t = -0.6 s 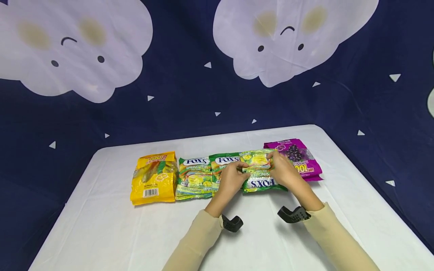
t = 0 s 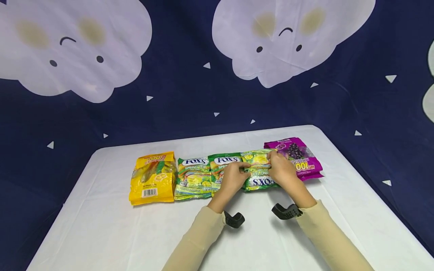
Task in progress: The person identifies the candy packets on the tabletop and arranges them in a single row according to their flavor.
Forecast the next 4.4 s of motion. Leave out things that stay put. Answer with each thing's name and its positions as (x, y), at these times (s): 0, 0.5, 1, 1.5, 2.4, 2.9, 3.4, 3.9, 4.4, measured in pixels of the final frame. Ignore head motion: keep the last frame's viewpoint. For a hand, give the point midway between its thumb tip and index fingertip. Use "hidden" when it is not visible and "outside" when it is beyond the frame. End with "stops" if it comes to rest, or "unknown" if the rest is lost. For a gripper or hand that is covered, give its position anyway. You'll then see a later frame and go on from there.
left hand: (251, 170) (251, 171) (251, 172) (251, 172) (251, 171) (250, 166) (272, 159) (275, 153) (278, 152)
right hand: (271, 164) (268, 166) (267, 167) (267, 169) (268, 167) (291, 153) (307, 145) (310, 149) (312, 153)

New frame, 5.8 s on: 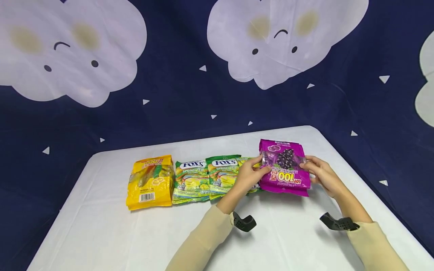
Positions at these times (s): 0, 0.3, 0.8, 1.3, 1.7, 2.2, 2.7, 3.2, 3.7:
purple blackcurrant gummy packet: (284, 166) (281, 170) (279, 172) (285, 175) (293, 175) (299, 174) (299, 169) (298, 170) hidden
left hand: (268, 161) (265, 164) (263, 168) (267, 172) (275, 175) (282, 172) stops
right hand: (303, 159) (300, 162) (299, 165) (304, 167) (311, 166) (317, 164) (316, 159) (314, 159) unknown

